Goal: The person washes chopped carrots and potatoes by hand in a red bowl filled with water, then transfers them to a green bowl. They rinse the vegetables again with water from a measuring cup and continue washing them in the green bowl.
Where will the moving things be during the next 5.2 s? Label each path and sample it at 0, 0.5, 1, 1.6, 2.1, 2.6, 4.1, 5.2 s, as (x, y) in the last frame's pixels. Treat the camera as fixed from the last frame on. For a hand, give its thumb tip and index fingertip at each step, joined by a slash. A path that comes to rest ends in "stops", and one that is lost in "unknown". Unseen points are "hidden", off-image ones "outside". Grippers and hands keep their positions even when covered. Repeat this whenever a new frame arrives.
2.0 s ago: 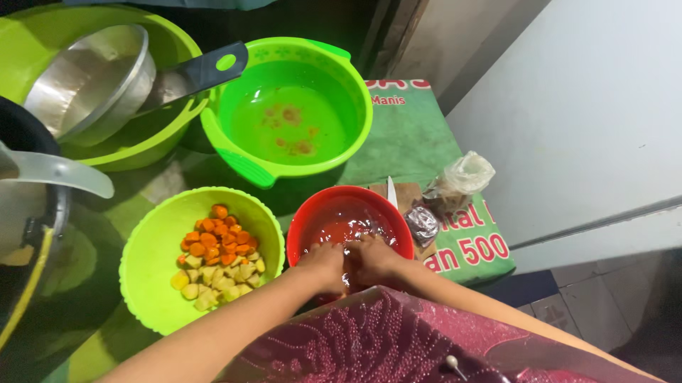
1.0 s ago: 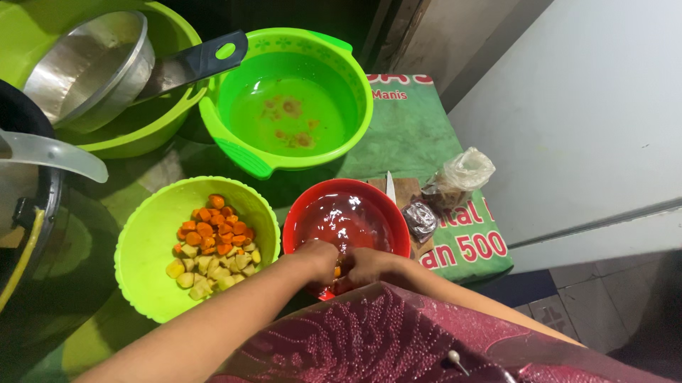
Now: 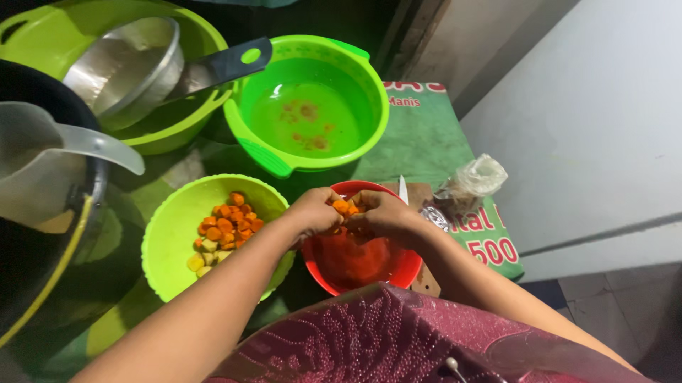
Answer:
red plastic bowl: (361, 240) (361, 240) (361, 240) (361, 240) (361, 240) (361, 240) (376, 243) (332, 170)
handful of chopped carrot pieces: (345, 209) (247, 220) (245, 220) (245, 220) (245, 220) (245, 220) (245, 220) hidden
left hand: (340, 220)/(345, 208) (260, 212)/(265, 199) (274, 203)/(281, 193) (341, 281)/(334, 281) (339, 270)/(335, 273) (273, 218)/(275, 209) (324, 224)/(320, 204) (258, 142)/(264, 130)
right hand: (346, 222)/(345, 215) (270, 213)/(264, 201) (306, 200)/(303, 199) (353, 270)/(358, 276) (351, 278)/(361, 274) (291, 222)/(287, 211) (414, 250)/(415, 244) (389, 174)/(388, 173)

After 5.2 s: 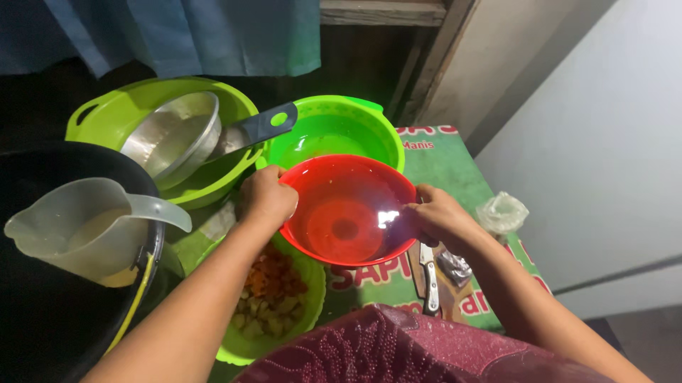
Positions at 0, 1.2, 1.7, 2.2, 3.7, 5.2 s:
red plastic bowl: (347, 210) (321, 210) (307, 198) (306, 178) (321, 172) (310, 167)
left hand: (282, 189)/(286, 179) (246, 177)/(255, 180) (236, 149)/(244, 152) (271, 137)/(258, 151) (272, 169)/(285, 168) (265, 174)/(277, 171)
right hand: (402, 209)/(401, 208) (378, 201)/(374, 208) (366, 206)/(354, 217) (355, 202)/(341, 210) (341, 165)/(324, 136) (359, 179)/(355, 190)

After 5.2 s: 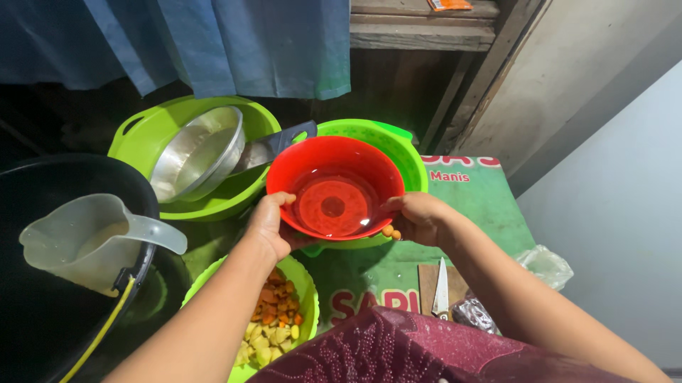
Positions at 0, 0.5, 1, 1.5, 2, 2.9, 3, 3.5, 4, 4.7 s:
red plastic bowl: (335, 188) (376, 166) (375, 173) (369, 170) (365, 166) (371, 174) (384, 163) (387, 243) (392, 287) (392, 295)
left hand: (292, 193)/(304, 190) (320, 225)/(311, 223) (308, 250)/(306, 245) (306, 249)/(306, 243) (306, 247)/(305, 241) (306, 248)/(306, 242) (307, 249)/(308, 240) (315, 235)/(310, 230) (310, 247)/(317, 224) (308, 253)/(313, 223)
right hand: (384, 203)/(379, 213) (415, 186)/(407, 189) (413, 193)/(414, 162) (413, 185)/(419, 143) (418, 196)/(411, 147) (425, 195)/(426, 156) (429, 192)/(428, 174) (443, 237)/(437, 241) (438, 274)/(428, 270) (436, 285)/(434, 285)

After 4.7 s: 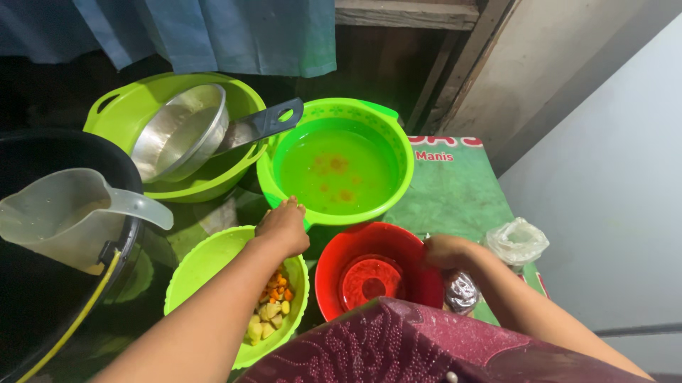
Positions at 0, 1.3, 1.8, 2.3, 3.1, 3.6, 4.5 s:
red plastic bowl: (378, 274) (334, 290) stops
translucent plastic measuring cup: hidden (104, 215) (124, 211) (110, 149) (310, 260) (323, 289) (321, 293)
left hand: (294, 234)/(299, 205) (39, 211)/outside (40, 206)/(7, 186) outside (257, 235)/(275, 240) (281, 280)/(292, 278) (275, 278)/(288, 292)
right hand: (421, 264)/(420, 264) (123, 225)/(128, 177) (140, 214)/(145, 179) (122, 169)/(144, 130) (320, 259)/(314, 218) (305, 283)/(309, 245) (290, 260)/(321, 244)

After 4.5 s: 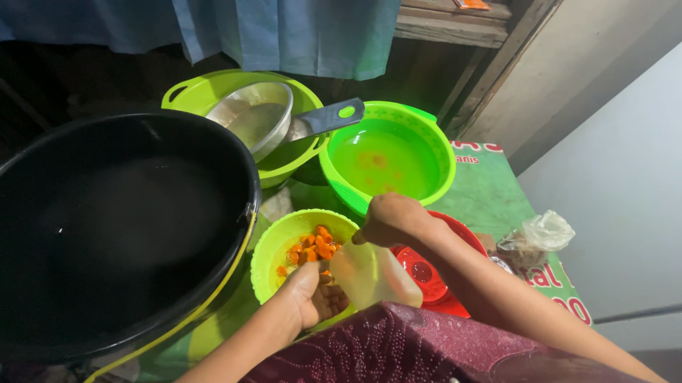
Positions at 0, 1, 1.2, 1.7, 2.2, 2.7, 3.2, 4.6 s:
translucent plastic measuring cup: (374, 277) (182, 157) (114, 166) (160, 194) (169, 232) (165, 256) (127, 206) (389, 247)
left hand: (330, 262)/(341, 275) (122, 152)/(131, 162) (83, 194)/(50, 169) (125, 236)/(122, 211) (130, 242)/(128, 219) (106, 247)/(119, 240) (45, 151)/(28, 140) (350, 208)/(347, 217)
right hand: (356, 243)/(380, 232) (200, 124)/(197, 78) (181, 174)/(158, 127) (191, 214)/(180, 215) (195, 230)/(183, 227) (196, 229)/(193, 230) (187, 176)/(183, 172) (416, 225)/(412, 217)

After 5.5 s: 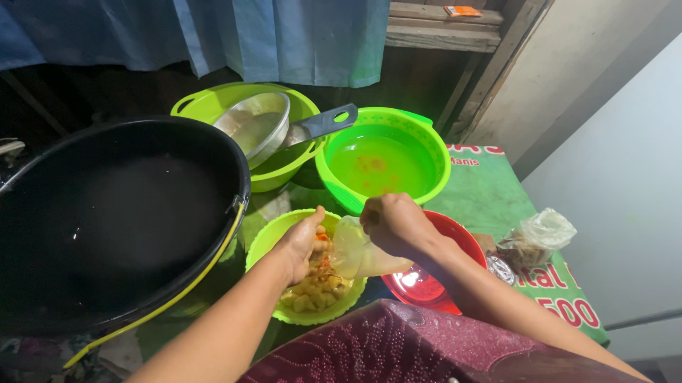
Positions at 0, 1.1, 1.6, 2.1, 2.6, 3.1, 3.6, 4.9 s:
translucent plastic measuring cup: (368, 249) (376, 218) (327, 160) (137, 174) (204, 213) (189, 236) (225, 136) (362, 244)
left hand: (320, 208)/(328, 231) (310, 211)/(331, 235) (269, 127)/(278, 140) (46, 133)/(99, 148) (138, 198)/(159, 213) (130, 197)/(150, 214) (124, 93)/(159, 114) (307, 249)/(315, 249)
right hand: (375, 224)/(365, 224) (344, 246)/(337, 247) (350, 117)/(346, 109) (165, 151)/(153, 144) (209, 245)/(199, 244) (204, 204)/(201, 200) (293, 97)/(284, 90) (359, 222)/(351, 222)

